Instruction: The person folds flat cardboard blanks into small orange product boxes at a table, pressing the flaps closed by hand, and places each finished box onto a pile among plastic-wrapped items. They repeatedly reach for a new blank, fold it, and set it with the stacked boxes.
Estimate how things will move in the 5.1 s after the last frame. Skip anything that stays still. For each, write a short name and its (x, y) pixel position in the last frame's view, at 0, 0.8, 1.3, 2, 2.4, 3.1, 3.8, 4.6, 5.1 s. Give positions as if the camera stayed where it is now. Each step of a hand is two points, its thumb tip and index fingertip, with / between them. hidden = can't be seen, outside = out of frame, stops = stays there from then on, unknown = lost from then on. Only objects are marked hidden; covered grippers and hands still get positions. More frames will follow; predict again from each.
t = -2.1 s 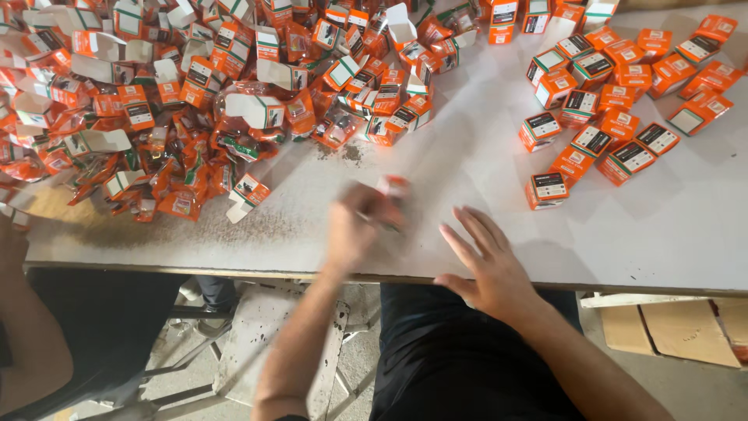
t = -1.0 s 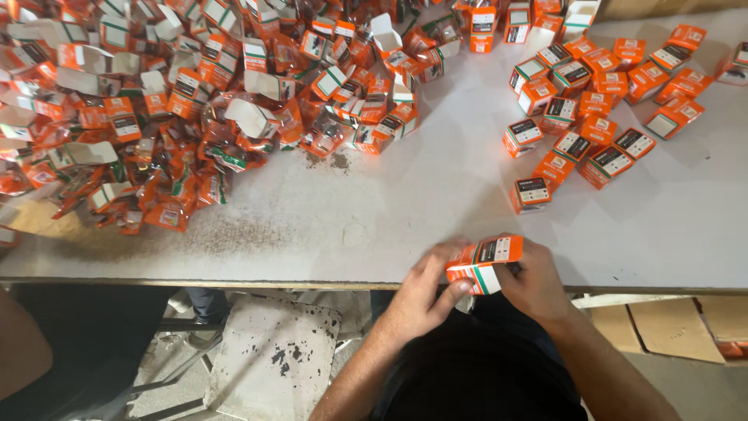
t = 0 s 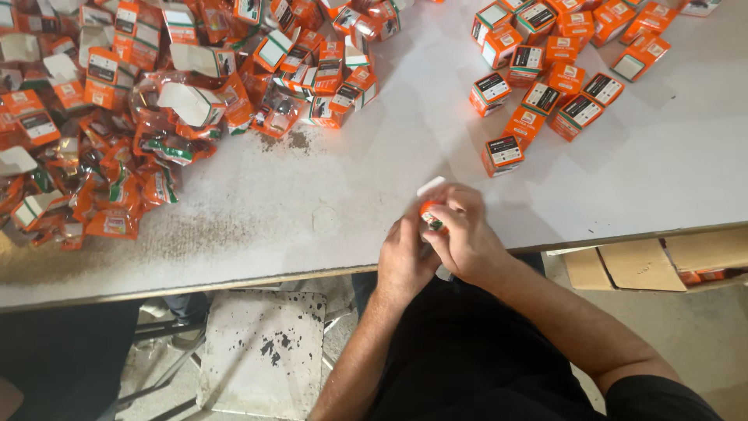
small orange cardboard box: (430, 216) (436, 225) (440, 220) (444, 211) (441, 215) (445, 228) (473, 138) stops
orange and green plastic parts packet: (278, 113) (278, 113) (278, 113) (278, 113) (278, 113) (278, 113) (283, 111) (453, 264) (462, 232)
left hand: (445, 244)/(428, 205) (444, 243)/(435, 206) (442, 242)/(432, 213) (441, 240)/(439, 215) (447, 239)/(435, 221) (450, 246)/(426, 222) (297, 146)/(304, 121) (409, 247)/(445, 250) (327, 139)/(316, 128)
right hand: (429, 226)/(440, 203) (450, 224)/(445, 212) (447, 230)/(441, 214) (470, 207)/(462, 191) (454, 232)/(441, 219) (453, 240)/(447, 223) (503, 182)/(498, 156) (434, 271)/(433, 227) (454, 228)/(444, 217)

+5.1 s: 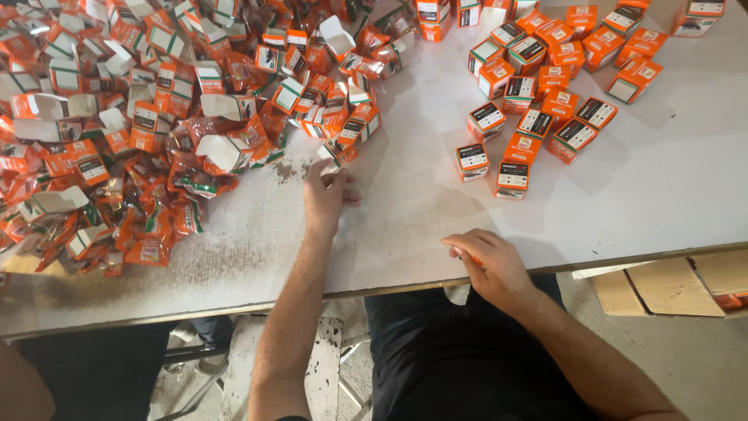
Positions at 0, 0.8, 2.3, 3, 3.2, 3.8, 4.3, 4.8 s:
small orange cardboard box: (339, 153) (429, 241) (426, 247) (432, 242) (429, 241) (436, 256) (437, 256) (454, 177)
orange and green plastic parts packet: (458, 251) (471, 235) (442, 248) (444, 243) hidden hidden hidden hidden
left hand: (341, 168)/(331, 158) (424, 268)/(419, 254) (455, 272)/(440, 231) (446, 269)/(442, 247) (445, 269)/(443, 244) (451, 271)/(421, 256) (458, 277)/(436, 258) (366, 225)/(364, 208)
right hand: (460, 249)/(449, 238) (455, 230)/(456, 222) (453, 258)/(446, 236) (459, 263)/(457, 229) (461, 269)/(452, 241) (455, 264)/(448, 250) (455, 275)/(448, 260) (496, 216)/(482, 194)

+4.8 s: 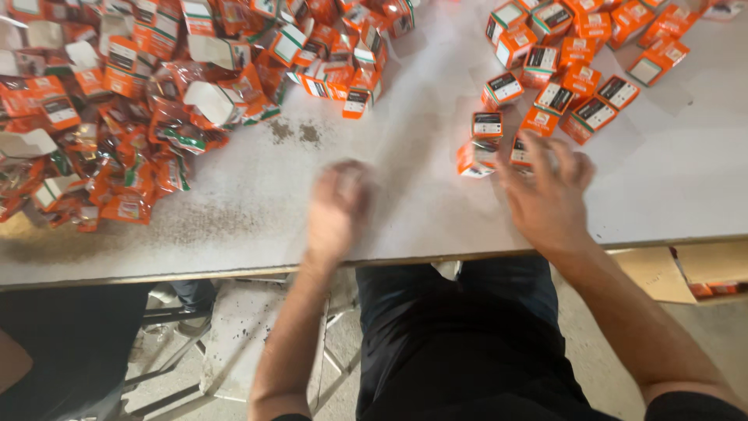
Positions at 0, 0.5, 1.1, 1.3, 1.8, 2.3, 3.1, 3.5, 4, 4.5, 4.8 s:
small orange cardboard box: (216, 103) (216, 103) (228, 157) (240, 157) (427, 227) (447, 229) (438, 214) (439, 221) (438, 217) (440, 215) (438, 208)
orange and green plastic parts packet: hidden (296, 99) (426, 181) (462, 189) hidden hidden (506, 201) (442, 222) (442, 219) (441, 217) hidden
left hand: (365, 192)/(363, 174) (314, 125)/(298, 107) (237, 171)/(209, 149) (252, 173)/(219, 153) (411, 237)/(419, 215) (431, 255)/(442, 235) (442, 237)/(431, 195) (443, 244)/(437, 196) (441, 243)/(436, 206) (440, 244)/(432, 213) (435, 242)/(435, 217)
right hand: (502, 192)/(492, 167) (447, 238)/(438, 222) (408, 215)/(408, 195) (418, 226)/(423, 215) (445, 219)/(441, 190) (456, 211)/(456, 201) (483, 228)/(485, 199) (453, 234)/(445, 208) (450, 245)/(450, 211) (445, 242)/(449, 213) (434, 242)/(440, 203)

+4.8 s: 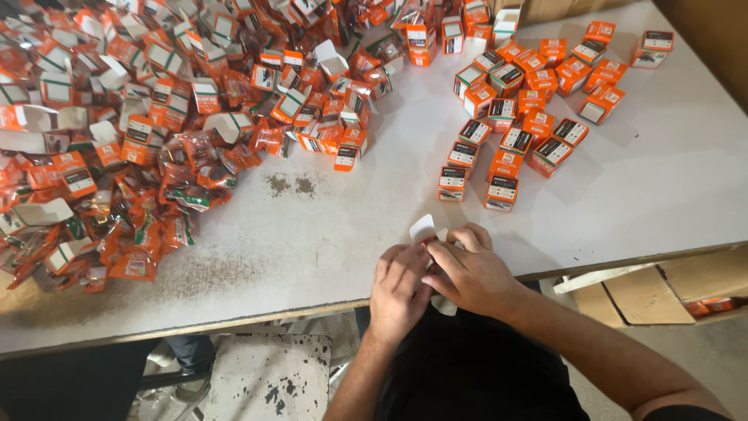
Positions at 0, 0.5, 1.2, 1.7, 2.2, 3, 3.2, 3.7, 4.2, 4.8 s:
small orange cardboard box: (425, 246) (433, 252) (438, 261) (442, 258) (425, 154) stops
small orange cardboard box: (346, 157) (346, 157) (346, 157) (346, 157) (346, 157) (353, 136) (354, 133) (355, 239) (410, 255) (427, 253)
orange and green plastic parts packet: hidden hidden hidden hidden hidden (352, 30) outside (425, 240) (469, 269) (459, 250)
orange and green plastic parts packet: hidden hidden hidden hidden hidden (352, 31) outside (417, 233) (440, 202) (440, 202)
left hand: (429, 279)/(426, 256) (436, 277)/(430, 257) (435, 277)/(416, 257) (435, 284)/(433, 271) (324, 129)/(312, 117) (358, 163)/(357, 146) (356, 158)/(349, 137) (358, 243)/(348, 210) (435, 268)/(402, 225) (440, 272)/(419, 248)
right hand: (427, 280)/(429, 242) (451, 264)/(440, 241) (442, 275)/(434, 250) (445, 285)/(437, 263) (440, 172)/(440, 149) (346, 47)/(352, 15) (376, 5)/outside (434, 253)/(423, 227) (454, 274)/(461, 253) (434, 249)/(440, 228)

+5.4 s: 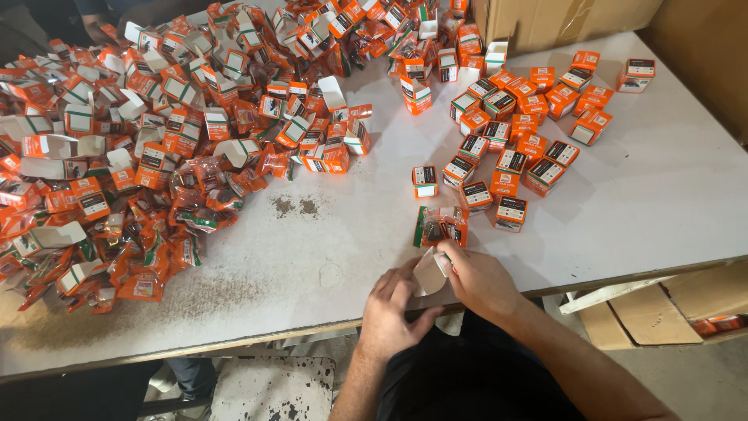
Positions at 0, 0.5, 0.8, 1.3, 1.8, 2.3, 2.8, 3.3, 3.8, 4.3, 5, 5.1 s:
small orange cardboard box: (430, 274) (425, 269) (430, 280) (438, 279) (432, 282) (439, 273) (436, 266) (444, 274) (440, 277) (440, 279) (538, 200) (538, 200)
orange and green plastic parts packet: (444, 256) (438, 273) (434, 285) (448, 286) (441, 286) hidden hidden hidden hidden hidden hidden hidden
orange and green plastic parts packet: (442, 227) (442, 227) (442, 227) (442, 227) (442, 227) (442, 227) (442, 227) (442, 227) (442, 227) (442, 227) (418, 220) (421, 238)
left hand: (431, 302)/(412, 287) (434, 294)/(424, 256) (443, 301)/(426, 261) (449, 303)/(435, 269) (441, 308)/(431, 277) (438, 298)/(429, 282) (436, 292)/(433, 267) (430, 300)/(434, 280) (434, 298)/(423, 270) (436, 298)/(436, 276) (394, 181)/(407, 153) (382, 159)/(389, 135)
right hand: (442, 262)/(443, 251) (421, 277)/(418, 242) (433, 279)/(432, 262) (453, 295)/(443, 272) (442, 282)/(443, 268) (441, 291)/(434, 267) (451, 281)/(444, 264) (459, 279)/(442, 258) (443, 290)/(440, 272) (444, 300)/(443, 279) (412, 251)/(409, 221) (414, 259)/(414, 237)

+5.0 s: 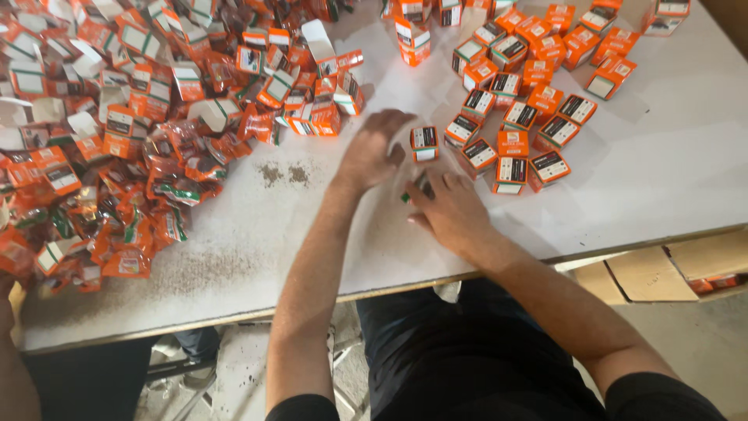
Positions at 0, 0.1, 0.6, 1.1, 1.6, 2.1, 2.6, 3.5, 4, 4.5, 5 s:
small orange cardboard box: (347, 95) (346, 94) (383, 136) (431, 233) (434, 232) (416, 223) (420, 230) (430, 229) (434, 241) stops
orange and green plastic parts packet: (418, 189) (421, 207) (440, 218) (462, 230) (464, 231) (438, 219) (427, 230) (441, 230) hidden hidden hidden
left hand: (393, 146)/(406, 115) (379, 123)/(386, 95) (386, 155)/(377, 139) (424, 252)/(414, 236) (437, 254)/(421, 223) (438, 258)/(415, 209) (440, 253)/(420, 221) (433, 256)/(428, 233) (444, 261)/(431, 247) (442, 260)/(417, 245) (433, 262)/(430, 250)
right hand: (412, 222)/(409, 190) (415, 230)/(415, 207) (440, 248)/(428, 239) (447, 227)/(451, 217) (450, 244)/(455, 208) (464, 253)/(443, 230) (438, 243)/(431, 222) (440, 247)/(440, 210) (445, 247)/(448, 217) (443, 256)/(439, 242) (442, 259)/(439, 244)

